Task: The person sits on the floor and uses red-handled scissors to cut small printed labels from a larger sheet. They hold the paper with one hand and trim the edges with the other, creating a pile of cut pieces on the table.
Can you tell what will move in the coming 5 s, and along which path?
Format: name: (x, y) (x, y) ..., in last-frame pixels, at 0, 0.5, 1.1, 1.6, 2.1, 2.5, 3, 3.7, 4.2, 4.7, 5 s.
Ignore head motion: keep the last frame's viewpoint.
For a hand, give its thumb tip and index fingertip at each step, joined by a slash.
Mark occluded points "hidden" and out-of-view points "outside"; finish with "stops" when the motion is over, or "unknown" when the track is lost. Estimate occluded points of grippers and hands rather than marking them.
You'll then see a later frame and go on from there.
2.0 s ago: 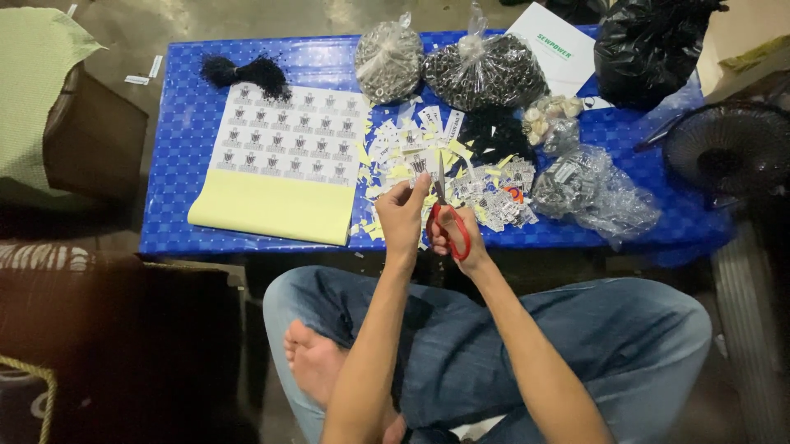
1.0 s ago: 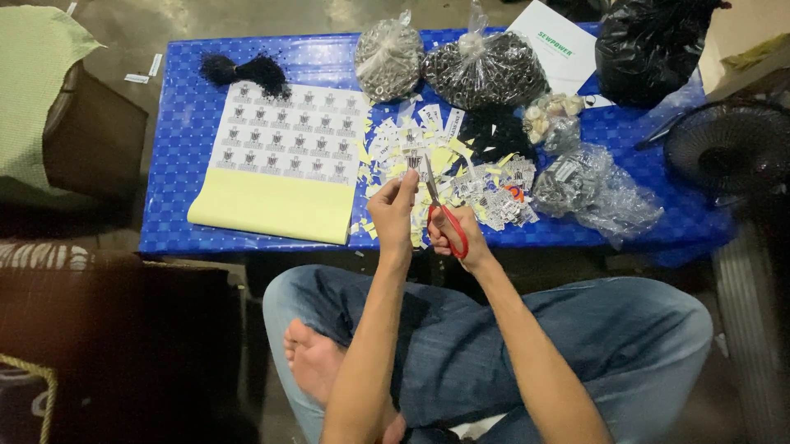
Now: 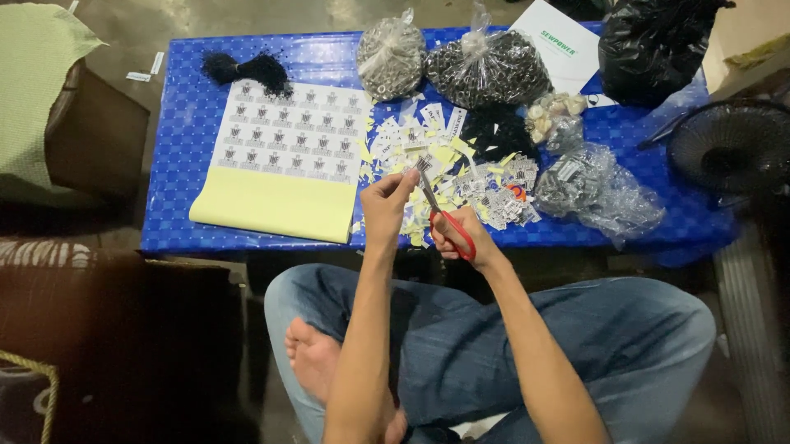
left hand: (420, 169)/(419, 186) (423, 168)/(421, 184) (429, 174)/(428, 191) (439, 178)/(440, 188) (426, 175)/(428, 185) (418, 171)/(422, 184) (408, 166)/(414, 183) (429, 174)/(435, 181) stops
right hand: (428, 209)/(440, 241) (431, 212)/(445, 241) (447, 198)/(431, 235) (450, 194)/(435, 229) (437, 195)/(435, 231) (430, 199)/(432, 235) (420, 207)/(430, 239) (431, 201)/(431, 235) (435, 202)/(439, 236) stops

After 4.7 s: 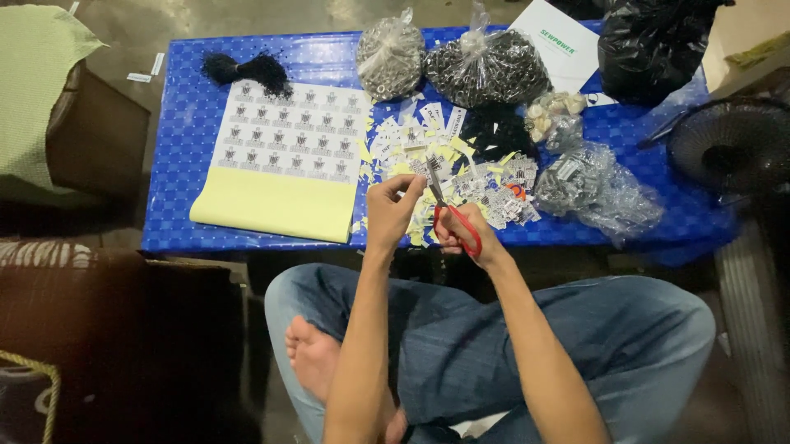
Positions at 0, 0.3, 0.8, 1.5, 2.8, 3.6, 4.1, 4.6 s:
small printed paper label: (432, 165) (431, 166) (433, 165) (437, 165) (436, 167) (444, 174) (429, 175) (418, 179)
left hand: (426, 175)/(430, 180) (427, 176)/(429, 180) (430, 174)/(431, 179) (443, 180)/(442, 188) (439, 175)/(440, 185) (449, 176)/(449, 182) (424, 171)/(433, 180) (416, 172)/(419, 186)

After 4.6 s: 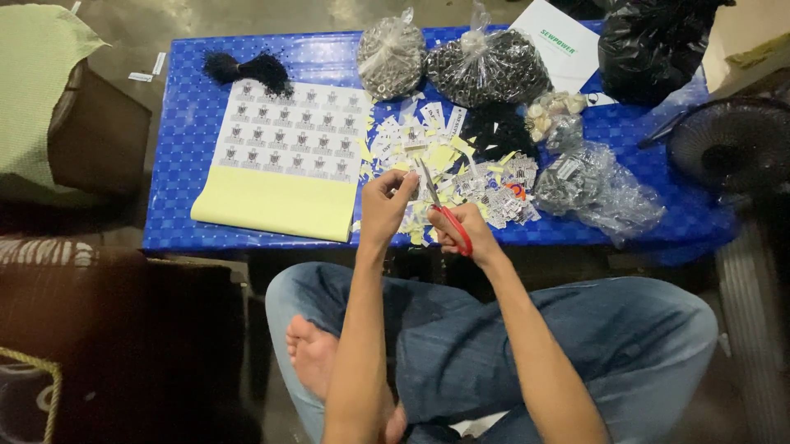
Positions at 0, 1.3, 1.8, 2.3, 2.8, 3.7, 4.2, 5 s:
red-handled scissors: (439, 207) (443, 205) (441, 204) (438, 209) (439, 210) (443, 205) (448, 205) (476, 187)
small printed paper label: (418, 180) (436, 182) (432, 183) (420, 186) (419, 186) (435, 187) (431, 190) (443, 187)
left hand: (417, 173)/(419, 186) (434, 176)/(438, 184) (430, 178)/(433, 187) (418, 176)/(419, 192) (417, 177)/(419, 191) (430, 178)/(435, 189) (431, 179)/(430, 193) (441, 183)/(436, 191)
right hand: (425, 209)/(446, 238) (440, 196)/(431, 233) (431, 197)/(432, 233) (425, 207)/(441, 241) (427, 209)/(443, 240) (435, 197)/(431, 232) (443, 201)/(450, 237) (443, 194)/(448, 204)

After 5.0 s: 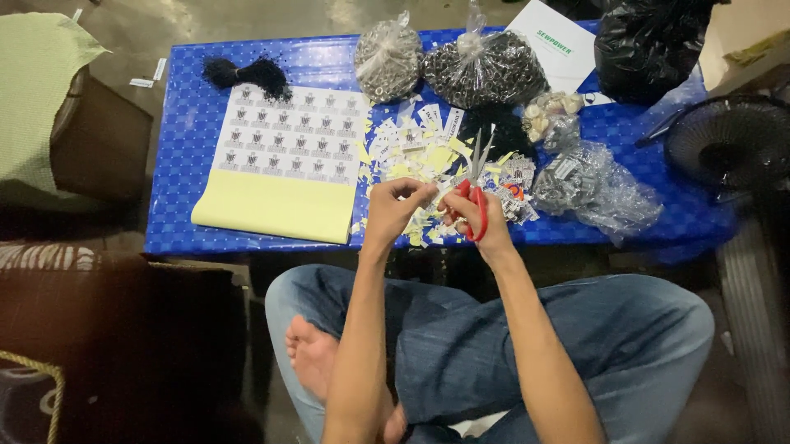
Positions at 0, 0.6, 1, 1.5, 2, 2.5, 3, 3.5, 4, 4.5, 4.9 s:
red-handled scissors: (474, 187) (492, 182) (461, 201) (447, 209) (448, 211) (447, 210) (445, 210) (445, 211) (444, 212) (445, 208) (439, 208)
small printed paper label: (442, 189) (454, 181) (442, 170) (437, 175) (435, 178) (434, 179) (431, 179) (430, 180) (428, 179) (433, 175) (430, 172)
left hand: (439, 185)/(434, 192) (463, 191)/(461, 196) (442, 177)/(444, 181) (442, 183)/(442, 187) (439, 188)/(436, 197) (437, 190)/(434, 198) (434, 190)/(433, 197) (433, 191)/(432, 201) (434, 192)/(430, 199) (434, 181)/(434, 187) (428, 174)/(432, 178)
right hand: (441, 195)/(447, 205) (457, 191)/(463, 206) (426, 202)/(429, 202) (424, 212)/(433, 236) (430, 212)/(434, 238) (436, 212)/(434, 236) (432, 213)/(435, 240) (430, 211)/(443, 240) (430, 212)/(448, 241) (437, 204)/(427, 234) (430, 205)/(428, 237)

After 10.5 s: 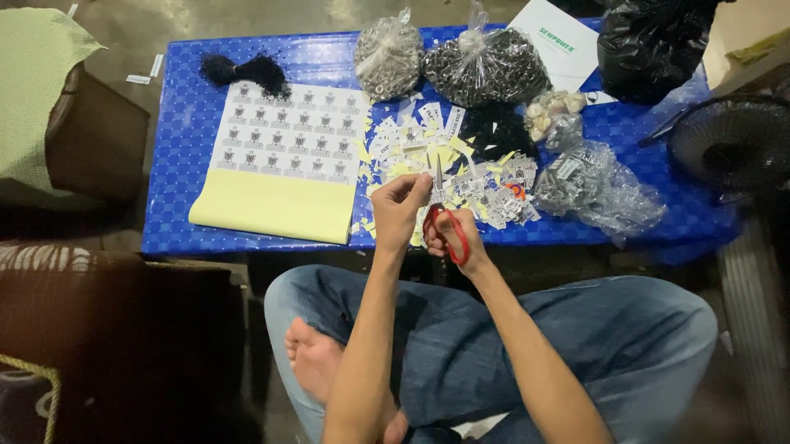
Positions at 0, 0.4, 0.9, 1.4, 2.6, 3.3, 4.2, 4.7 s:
red-handled scissors: (441, 207) (440, 207) (440, 205) (440, 204) (444, 203) (472, 191) (482, 190) (480, 190)
left hand: (432, 175)/(434, 178) (432, 175)/(436, 179) (433, 174)/(435, 180) (433, 175)/(436, 181) (432, 175)/(430, 172) (437, 176)/(435, 177) (444, 189)/(436, 167) (446, 181)/(448, 191)
right hand: (435, 211)/(431, 239) (435, 210)/(431, 237) (434, 205)/(432, 234) (429, 205)/(432, 236) (429, 198)/(438, 235) (451, 184)/(449, 218) (449, 199)/(449, 210) (446, 191)/(450, 209)

